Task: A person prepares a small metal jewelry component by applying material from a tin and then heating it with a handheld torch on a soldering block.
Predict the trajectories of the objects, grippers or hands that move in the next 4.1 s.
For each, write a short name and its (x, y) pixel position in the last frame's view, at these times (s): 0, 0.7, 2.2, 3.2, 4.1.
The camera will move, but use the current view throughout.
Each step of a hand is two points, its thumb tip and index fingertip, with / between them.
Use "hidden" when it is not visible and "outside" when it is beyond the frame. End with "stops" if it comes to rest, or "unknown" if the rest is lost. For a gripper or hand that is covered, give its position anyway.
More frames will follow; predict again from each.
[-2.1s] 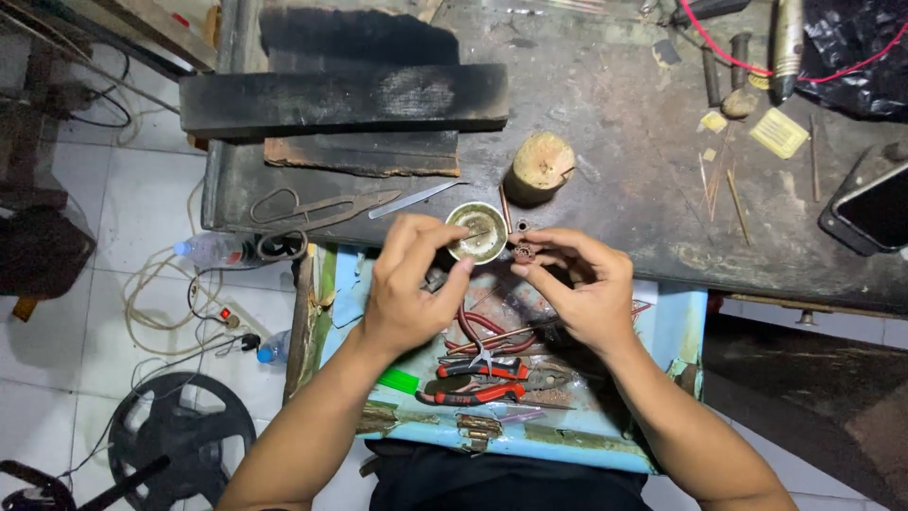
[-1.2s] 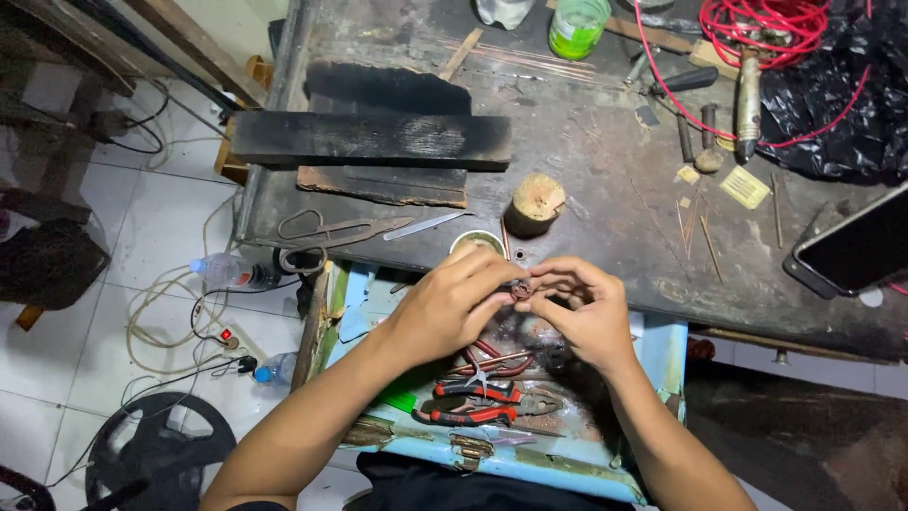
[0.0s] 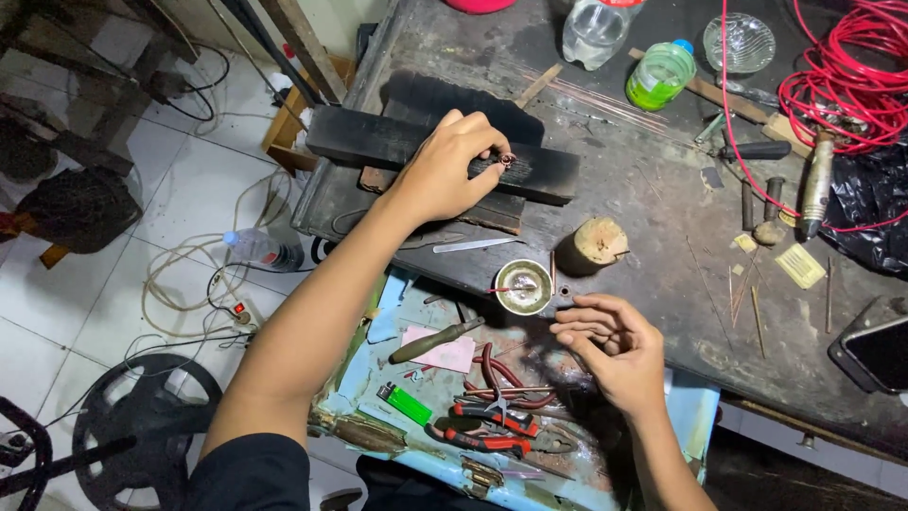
left hand: (497, 170)/(501, 163) (498, 173)/(507, 155) (503, 173)/(509, 162) (499, 179)/(505, 147) (257, 317)/(243, 304)
right hand: (559, 336)/(577, 298) (558, 335)/(575, 299) (557, 338)/(574, 301) (559, 336)/(574, 298) (574, 328)/(578, 316)

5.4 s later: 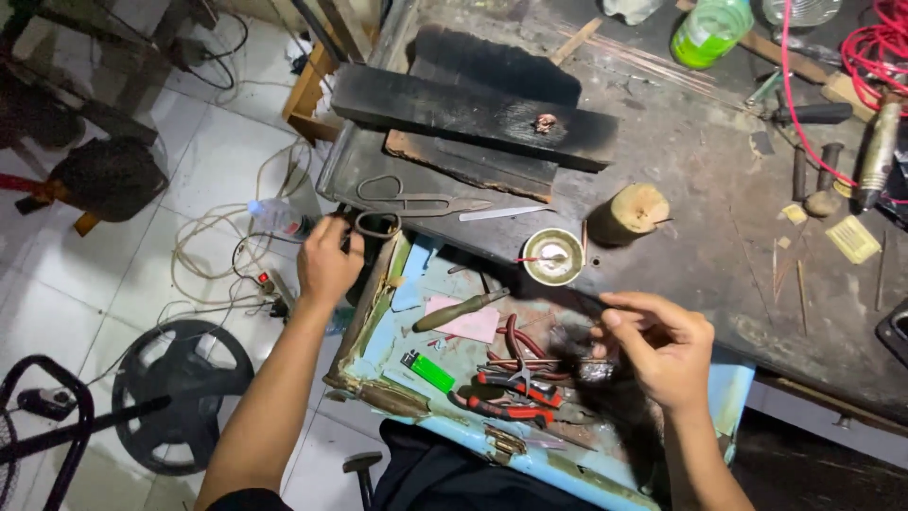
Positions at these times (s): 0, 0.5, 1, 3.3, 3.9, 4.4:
small round gray metal cap: hidden hidden hidden hidden (283, 199) (390, 192)
left hand: (355, 238)/(350, 237) (338, 226)/(340, 203) (352, 240)/(349, 258) (350, 247)/(349, 259) (298, 206)/(298, 191) (382, 200)/(397, 171)
right hand: (607, 314)/(603, 301) (725, 291)/(750, 276) (857, 287)/outside (702, 276)/(727, 258) (702, 274)/(727, 256) (689, 276)/(714, 258)

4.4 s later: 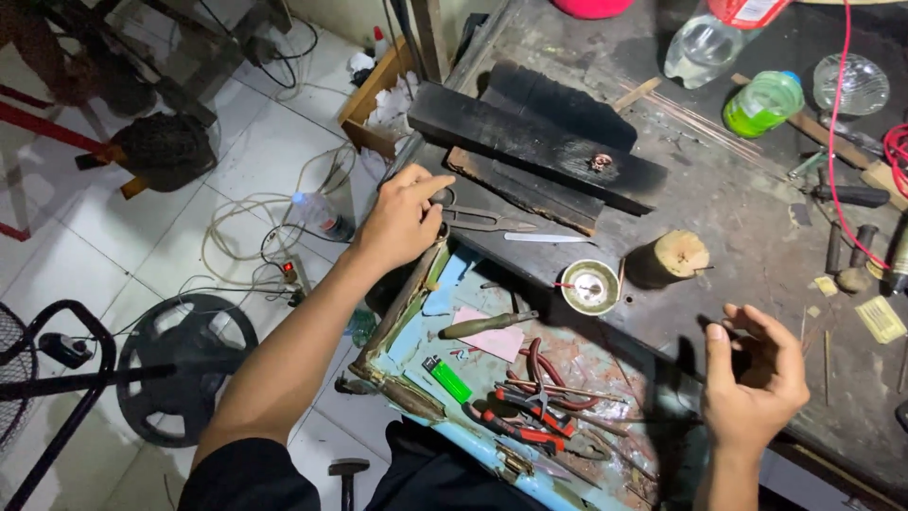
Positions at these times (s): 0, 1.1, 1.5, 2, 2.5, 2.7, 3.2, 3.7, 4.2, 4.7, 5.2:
large metal scissors: (468, 219) (468, 219) (466, 218) (459, 234) (444, 311) (451, 308) (469, 296) (458, 302) stops
clear plastic bottle with greenish liquid: (360, 325) (360, 325) (360, 325) (360, 325) (360, 325) (360, 325) (360, 325) (360, 325) (360, 325) (335, 294) (385, 341)
blue bottle cap: hidden hidden hidden hidden (328, 313) (328, 313) (328, 313) (328, 313) (328, 313) (295, 280) (334, 276)
small round gray metal cap: (444, 197) hidden hidden hidden hidden hidden hidden hidden (473, 218) stops
left hand: (436, 203)/(454, 179) (434, 227)/(447, 211) (415, 222)/(443, 216) (420, 258)/(420, 256) (418, 360)/(407, 344) (433, 345)/(427, 332) (462, 315)/(458, 303) (471, 229)/(480, 199) (327, 292)/(306, 271) (305, 292)/(293, 267) (323, 301)/(276, 220)
right hand: (719, 323)/(747, 309) (599, 348)/(611, 330) (607, 350)/(619, 329) (619, 351)/(633, 331) (626, 350)/(641, 329) (626, 350)/(643, 329) (627, 352)/(642, 328) (619, 352)/(630, 329) (614, 356)/(626, 341) (498, 377)/(499, 348) (309, 288)/(319, 255)

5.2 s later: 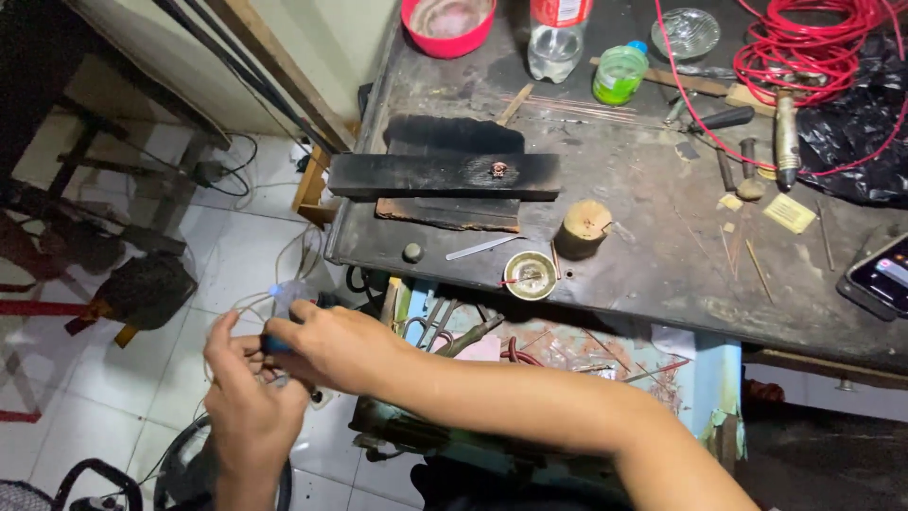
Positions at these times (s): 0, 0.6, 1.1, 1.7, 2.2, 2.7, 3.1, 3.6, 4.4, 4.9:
clear plastic bottle with greenish liquid: (288, 372) (312, 325) (288, 363) (321, 331) (304, 335) (299, 331) (296, 329) (293, 327) (288, 325) (286, 324)
blue bottle cap: (275, 342) (314, 290) (426, 312) (528, 332) (603, 305) stops
left hand: (293, 371)/(229, 315) (353, 341)/(303, 288) (329, 377)/(325, 303) (345, 351)/(319, 309) (341, 342)/(315, 308) (337, 337)/(313, 307) (334, 335)/(313, 308) (330, 334)/(311, 300) (327, 333)/(310, 293) (325, 332)/(309, 292)
right hand: (274, 363)/(277, 332) (336, 298)/(325, 274) (353, 304)/(333, 304) (527, 344)/(524, 320) (600, 316)/(608, 291) (598, 317)/(605, 293) stops

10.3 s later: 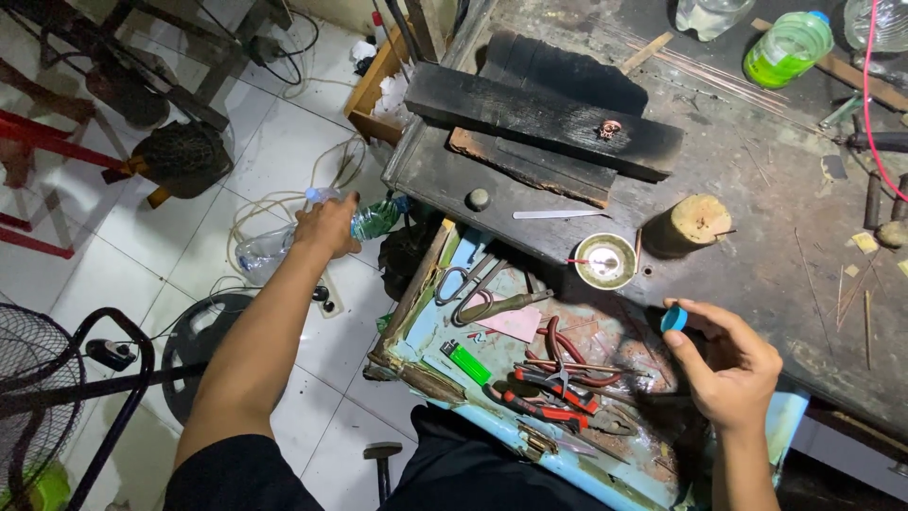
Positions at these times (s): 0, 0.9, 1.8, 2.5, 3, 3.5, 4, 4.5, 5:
clear plastic bottle with greenish liquid: (324, 233) (344, 249) (363, 337) (363, 317) hidden hidden hidden (354, 310) (354, 293)
blue bottle cap: (672, 319) (581, 318) (459, 273) (329, 308) (343, 328) (357, 349) (347, 330) (337, 312) hidden
left hand: (359, 251)/(352, 204) (376, 268)/(326, 213) (398, 364)/(398, 286) (372, 308)/(339, 315) unknown
right hand: (668, 332)/(681, 307) (579, 329)/(574, 302) (448, 257)/(470, 274) (529, 366)/(537, 370) (599, 318)/(610, 331) (621, 332)/(631, 348) (650, 344)/(654, 356) (672, 345)/(673, 358) (676, 330)/(679, 343)

